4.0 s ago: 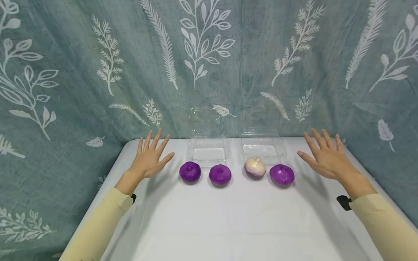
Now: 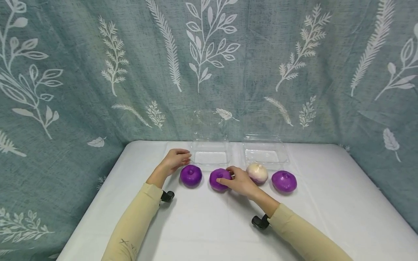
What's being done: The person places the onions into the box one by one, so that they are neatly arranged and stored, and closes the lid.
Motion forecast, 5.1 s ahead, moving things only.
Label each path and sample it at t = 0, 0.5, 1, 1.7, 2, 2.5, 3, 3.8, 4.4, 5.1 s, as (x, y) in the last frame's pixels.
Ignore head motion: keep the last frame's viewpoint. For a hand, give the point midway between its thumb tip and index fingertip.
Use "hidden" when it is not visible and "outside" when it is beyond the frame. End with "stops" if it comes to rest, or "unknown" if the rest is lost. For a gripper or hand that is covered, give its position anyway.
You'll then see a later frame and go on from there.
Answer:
purple onion: (220, 179) (220, 180) (218, 175) (214, 160) (211, 157) (208, 152) (205, 150) (203, 153) stops
right hand: (226, 173) (226, 174) (223, 170) (219, 156) (216, 153) (213, 148) (210, 146) (208, 151) (212, 146) (218, 151)

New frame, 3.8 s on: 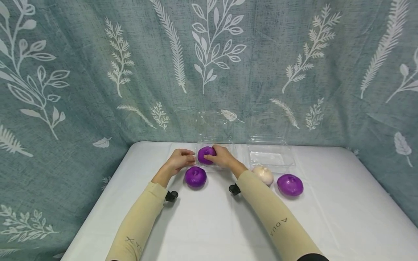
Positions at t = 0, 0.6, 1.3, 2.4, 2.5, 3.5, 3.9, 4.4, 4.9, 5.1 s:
dark purple onion: (195, 177) (195, 177) (195, 177) (195, 177) (195, 177) (194, 178) (197, 180) (208, 177) (217, 171) (219, 168)
right hand: (212, 153) (216, 148) (223, 153) (208, 173) (206, 175) (201, 176) (203, 174) (214, 172) (222, 166) (224, 163)

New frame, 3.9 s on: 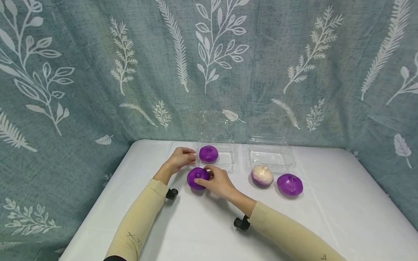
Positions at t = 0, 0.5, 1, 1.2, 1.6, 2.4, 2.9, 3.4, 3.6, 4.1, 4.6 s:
dark purple onion: (198, 178) (209, 176) (218, 170) (220, 167) (227, 159) (227, 152) (225, 154) (225, 157) stops
right hand: (204, 173) (215, 170) (224, 165) (226, 162) (232, 155) (231, 148) (229, 153) (228, 154) (230, 147) (239, 128) (239, 124)

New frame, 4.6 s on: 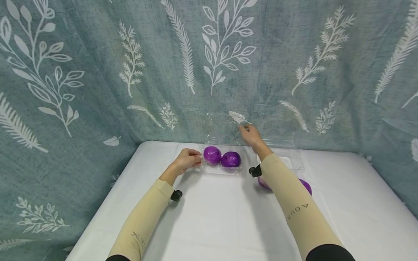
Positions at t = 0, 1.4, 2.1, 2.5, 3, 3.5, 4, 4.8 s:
right hand: (245, 126) (248, 133) (243, 144) (242, 150) (243, 154) (247, 156) (245, 163) (245, 162)

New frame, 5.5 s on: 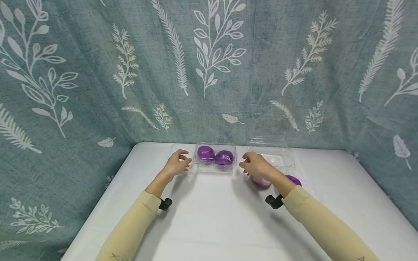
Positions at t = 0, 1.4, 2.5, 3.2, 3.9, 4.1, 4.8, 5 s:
purple onion: (291, 184) (291, 184) (290, 186) (291, 184) (284, 163) (280, 161) (270, 155) (269, 154)
left hand: (196, 155) (236, 151) (253, 160) (252, 158) (254, 161) stops
right hand: (245, 159) (292, 177) (292, 182) (293, 179) (287, 161) (284, 159) (274, 153) (272, 153)

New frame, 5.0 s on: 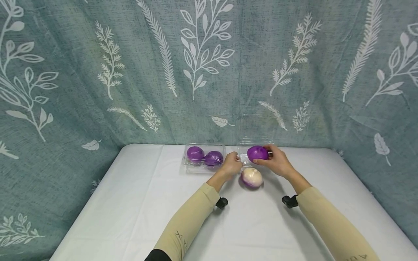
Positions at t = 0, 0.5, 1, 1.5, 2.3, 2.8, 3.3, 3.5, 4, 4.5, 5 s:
purple onion: (258, 154) (252, 153) stops
right hand: (261, 153) (256, 152) (254, 152) (253, 154) (260, 154) (265, 159) (264, 169) (263, 172) (258, 173) stops

